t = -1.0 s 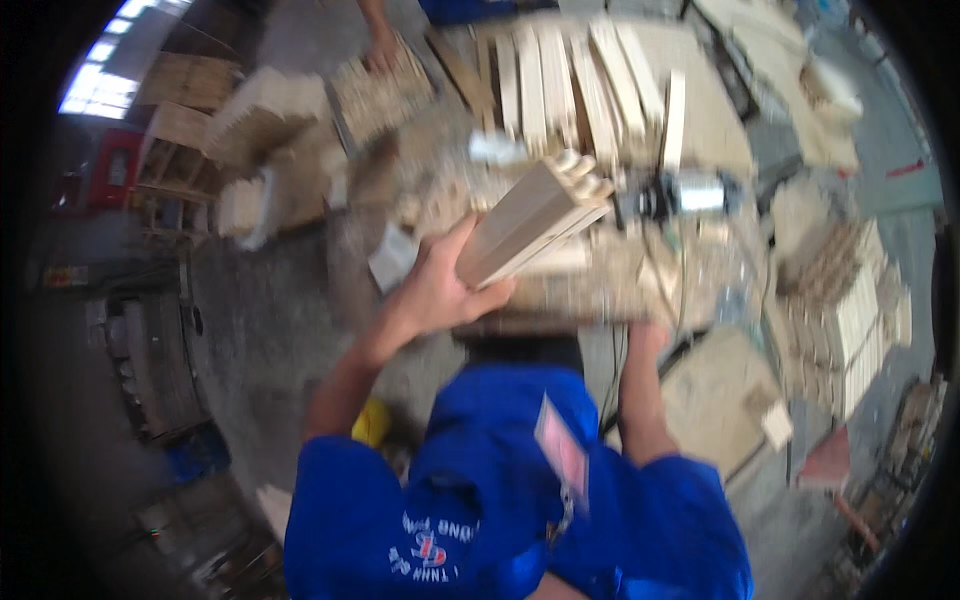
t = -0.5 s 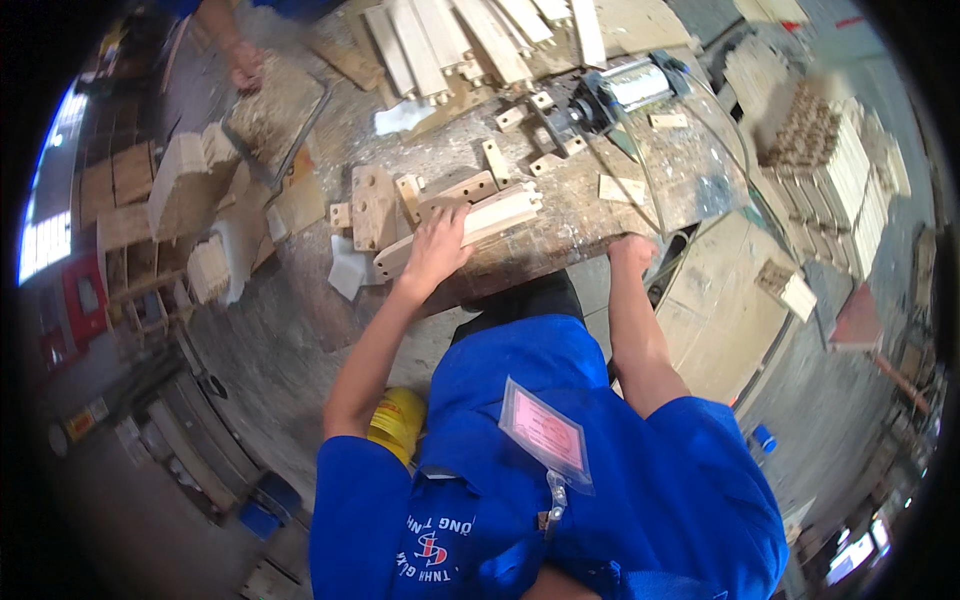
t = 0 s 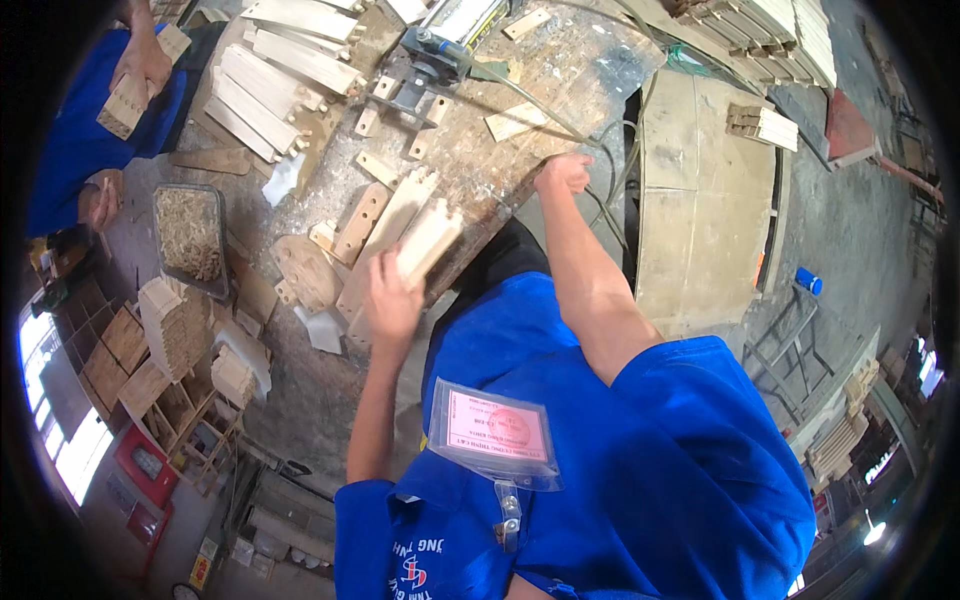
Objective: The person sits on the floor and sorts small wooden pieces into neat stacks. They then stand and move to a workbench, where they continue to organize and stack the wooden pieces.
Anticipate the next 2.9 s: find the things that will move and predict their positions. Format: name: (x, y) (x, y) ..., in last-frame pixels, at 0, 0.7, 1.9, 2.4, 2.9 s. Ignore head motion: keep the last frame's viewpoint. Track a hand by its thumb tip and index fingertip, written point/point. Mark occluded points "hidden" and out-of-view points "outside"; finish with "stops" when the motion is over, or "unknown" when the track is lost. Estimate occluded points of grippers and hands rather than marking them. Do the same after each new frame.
left hand: (420, 277)/(396, 242) (428, 258)/(416, 241) (416, 362)/(408, 364) (516, 395)/(505, 399) (496, 436)/(493, 440)
right hand: (598, 159)/(569, 170) (595, 159)/(571, 169) (619, 150)/(628, 164) (528, 192)/(538, 186) (471, 253)/(483, 238)

